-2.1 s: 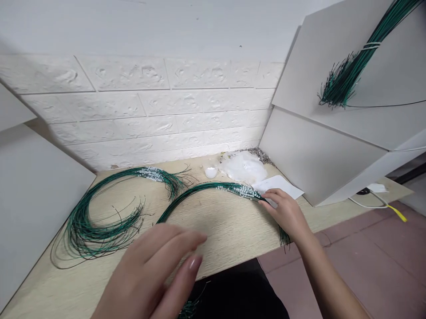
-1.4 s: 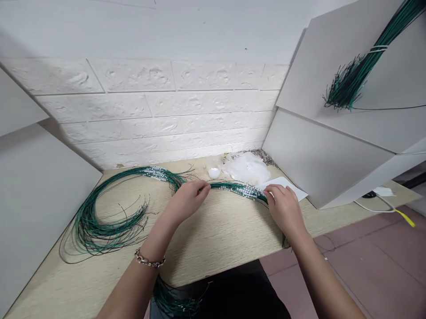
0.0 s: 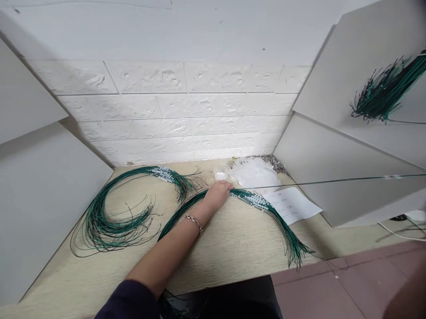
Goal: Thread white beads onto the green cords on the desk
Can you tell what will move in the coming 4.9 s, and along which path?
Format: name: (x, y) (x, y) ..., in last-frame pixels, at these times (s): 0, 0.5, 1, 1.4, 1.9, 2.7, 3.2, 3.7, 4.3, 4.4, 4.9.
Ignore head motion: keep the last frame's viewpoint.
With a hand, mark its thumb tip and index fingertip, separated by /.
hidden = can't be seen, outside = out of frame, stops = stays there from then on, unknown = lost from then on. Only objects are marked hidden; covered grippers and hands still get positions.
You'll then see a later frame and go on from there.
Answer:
single green cord with white beads: hidden hidden hidden (199, 212) (201, 214) (211, 222) (210, 234) (203, 243) (205, 242) (205, 240) (206, 236)
left hand: (231, 188)/(234, 190) (233, 187)/(233, 190) (229, 177)/(237, 186) (205, 185)/(212, 195) (209, 195)/(212, 198) (208, 189)/(211, 189) (205, 185)/(207, 190) (205, 186)/(208, 186) (201, 182)/(204, 182) (200, 182)/(203, 182) (196, 179)/(199, 179)

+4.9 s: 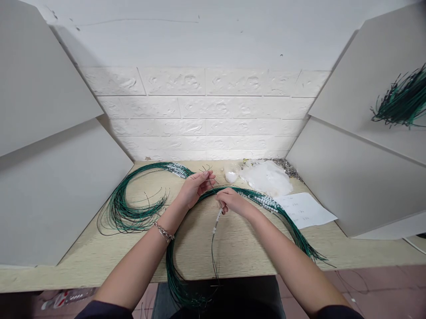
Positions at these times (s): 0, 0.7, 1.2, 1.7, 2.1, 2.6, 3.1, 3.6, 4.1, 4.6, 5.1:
single green cord with white beads: (216, 227) (213, 222) (195, 204) (192, 205) (190, 210) (193, 215) (195, 211) (200, 202) (199, 200) (197, 195) (200, 198)
left hand: (209, 173)/(212, 174) (204, 171)/(206, 170) (177, 159)/(179, 157) (175, 159)/(177, 157) (173, 159)/(176, 157) (174, 160)/(176, 159) (177, 163)/(179, 162) (170, 161)/(172, 160) (171, 162)/(173, 161) (172, 162)/(175, 161) (182, 165)/(184, 165)
right hand: (215, 198)/(222, 206) (214, 192)/(219, 202) (200, 208)/(200, 213) (189, 216)/(189, 219) (188, 221)/(192, 225) (194, 231)/(199, 231) (193, 222)/(193, 222) (198, 204)/(204, 207) (199, 202)/(203, 203) (202, 202)/(198, 195) (201, 201)/(203, 200)

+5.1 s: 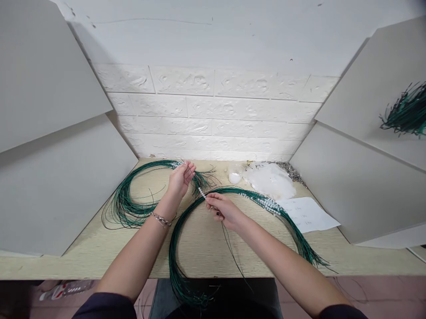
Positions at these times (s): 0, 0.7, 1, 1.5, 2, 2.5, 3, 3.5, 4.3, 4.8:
single green cord with white beads: (204, 197) (208, 192) (205, 191) (203, 196) (210, 206) (210, 206) (209, 205) (208, 204) (211, 209) (218, 201)
left hand: (187, 163)/(189, 164) (187, 163)/(189, 163) (190, 163)/(192, 164) (198, 165)/(199, 166) (212, 173)/(211, 180) (212, 173)/(211, 180) (210, 172)/(210, 177) (208, 169)/(209, 173) (221, 177)/(218, 185) (223, 181)/(226, 187)
right hand: (206, 200)/(207, 199) (209, 195)/(210, 195) (211, 197)/(207, 193) (211, 194)/(207, 191) (210, 193)/(210, 198) (209, 194)/(208, 199) (207, 198)/(204, 202) (207, 201)/(204, 203) (214, 189)/(210, 192) (224, 182)/(222, 184)

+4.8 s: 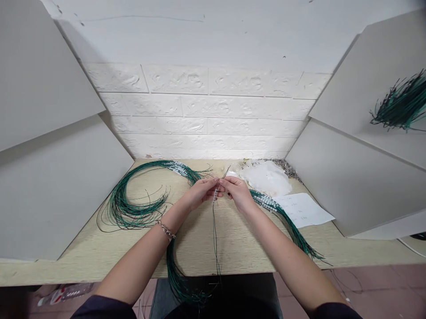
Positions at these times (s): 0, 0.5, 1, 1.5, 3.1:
single green cord with white beads: (214, 200) (215, 202) (217, 204) (218, 204) (175, 170)
left hand: (219, 179)/(222, 186) (224, 186)/(224, 194) (225, 188)/(224, 196) (225, 189)/(225, 196) (98, 212)/(96, 213)
right hand: (220, 180)/(218, 183) (223, 178)/(223, 183) (227, 175)/(227, 181) (230, 174)/(230, 181) (260, 139)/(261, 140)

